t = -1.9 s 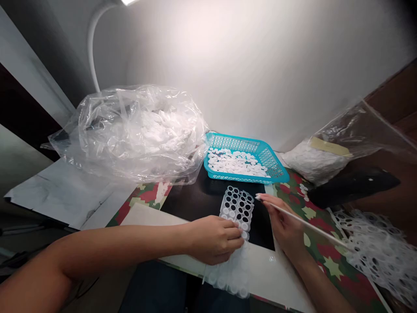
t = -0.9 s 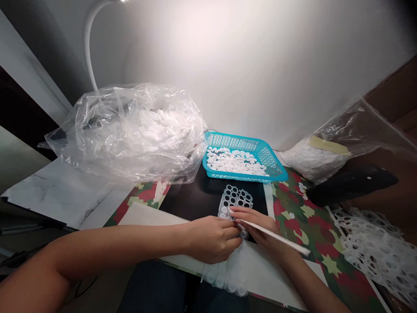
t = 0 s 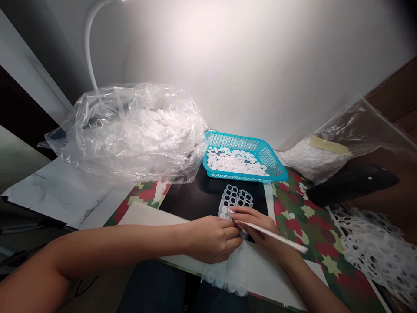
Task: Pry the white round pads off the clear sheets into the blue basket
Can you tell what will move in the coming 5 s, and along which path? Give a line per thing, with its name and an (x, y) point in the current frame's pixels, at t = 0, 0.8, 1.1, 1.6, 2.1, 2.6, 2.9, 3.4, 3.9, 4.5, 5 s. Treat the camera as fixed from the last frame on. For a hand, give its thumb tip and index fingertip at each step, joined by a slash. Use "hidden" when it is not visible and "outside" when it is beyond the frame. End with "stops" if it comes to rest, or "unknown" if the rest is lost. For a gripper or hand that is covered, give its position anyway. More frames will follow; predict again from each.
thin white stick: (270, 235) (283, 209) (297, 213) (259, 241) (265, 224) (259, 245) (257, 241) (279, 217) (314, 216) (308, 187) (273, 204)
left hand: (234, 249)/(237, 243) (232, 252)/(240, 243) (232, 251)/(240, 243) (233, 251)/(237, 244) (233, 250)/(237, 243) (232, 251)/(235, 244) (232, 251)/(236, 245) (232, 250)/(238, 245) (233, 251)/(239, 243) (234, 267)/(240, 250) (233, 268)/(237, 252)
right hand: (241, 222)/(230, 217) (252, 202)/(244, 199) (262, 199)/(254, 194) (237, 221)/(224, 210) (236, 218)/(225, 214) (234, 223)/(222, 212) (238, 219)/(224, 208) (251, 204)/(242, 197) (276, 194)/(272, 184) (278, 172)/(273, 165) (242, 207)/(234, 206)

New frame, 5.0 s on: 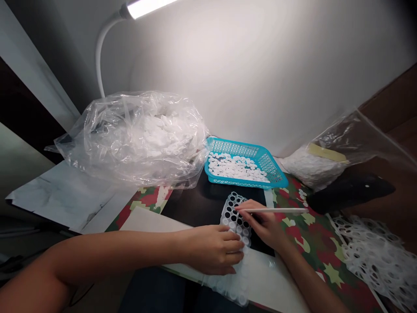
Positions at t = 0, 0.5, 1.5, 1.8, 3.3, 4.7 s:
thin white stick: (274, 210) (262, 220) (268, 236) (264, 224) (263, 234) (284, 228)
left hand: (235, 275)/(239, 259) (235, 279)/(242, 256) (234, 274)/(240, 253) (235, 269)/(241, 251) (234, 270)/(237, 255) (237, 272)/(240, 251)
right hand: (243, 212)/(236, 212) (237, 225)/(228, 224) (239, 220)/(227, 213) (237, 222)/(227, 219) (235, 222)/(223, 215) (249, 212)/(237, 204)

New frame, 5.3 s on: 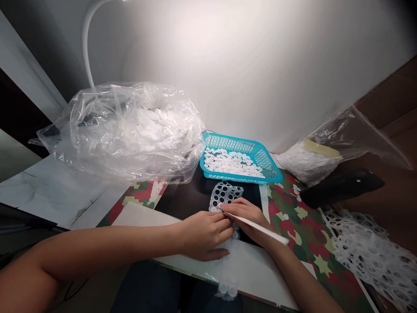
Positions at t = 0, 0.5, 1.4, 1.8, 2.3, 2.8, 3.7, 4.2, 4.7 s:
thin white stick: (257, 227) (257, 220) (264, 221) (280, 225) (268, 233) (269, 222) (276, 224) stops
right hand: (230, 215)/(220, 208) (230, 213)/(220, 210) (239, 202)/(229, 196) (250, 208)/(238, 203) (239, 218)/(228, 211) (239, 216)/(229, 213) (247, 205)/(237, 199) (246, 214)/(236, 209) (244, 218)/(234, 215)

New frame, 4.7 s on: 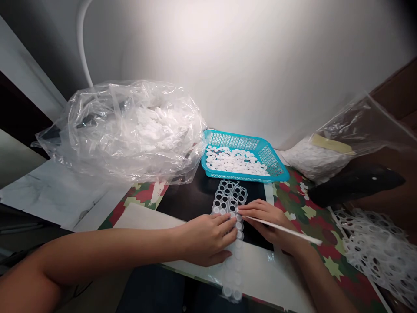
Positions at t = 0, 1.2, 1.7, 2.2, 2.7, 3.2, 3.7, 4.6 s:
thin white stick: (283, 229) (280, 230) (313, 214) (260, 230) (262, 222) (262, 226) (263, 232) (261, 220)
left hand: (232, 256)/(238, 231) (231, 255)/(238, 231) (231, 255)/(238, 231) (234, 257)/(240, 248) (230, 256)/(229, 253) (228, 254)/(234, 245) stops
right hand: (248, 219)/(238, 216) (251, 210)/(238, 205) (271, 193)/(267, 185) (230, 214)/(217, 212) (229, 217)/(220, 216) (228, 219)/(217, 216) (229, 223)/(218, 221) (229, 218)/(220, 217)

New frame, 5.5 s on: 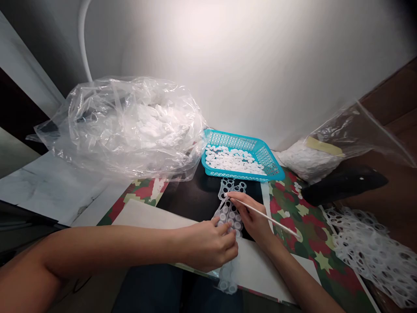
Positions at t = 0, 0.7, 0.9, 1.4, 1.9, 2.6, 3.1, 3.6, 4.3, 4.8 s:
thin white stick: (265, 217) (263, 248) (269, 237) (267, 227) (262, 250) (291, 227) (279, 231) (276, 223) (281, 228) (296, 236)
left hand: (226, 258)/(235, 245) (228, 255)/(229, 245) (229, 255)/(229, 247) (228, 248)/(229, 241) (226, 250)/(226, 243) (228, 251)/(230, 243) (229, 251)/(232, 242) (229, 250)/(231, 244) (227, 254)/(235, 243) (231, 252)/(240, 241)
right hand: (236, 202)/(226, 196) (235, 220)/(221, 213) (235, 220)/(222, 214) (235, 219)/(224, 216) (232, 220)/(220, 215) (252, 212)/(242, 208) (244, 222)/(233, 218) (243, 219)/(232, 217) (246, 209)/(236, 204) (254, 217)/(243, 211)

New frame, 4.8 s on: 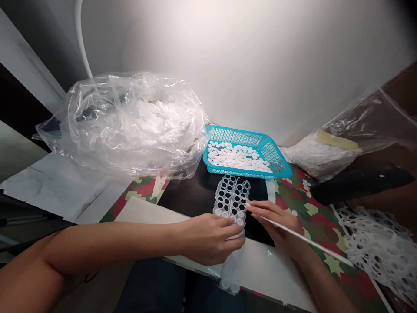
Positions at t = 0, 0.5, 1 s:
thin white stick: (303, 238) (294, 233) (291, 243)
right hand: (258, 217)/(246, 210) (253, 223)/(241, 219) (251, 222)/(238, 216)

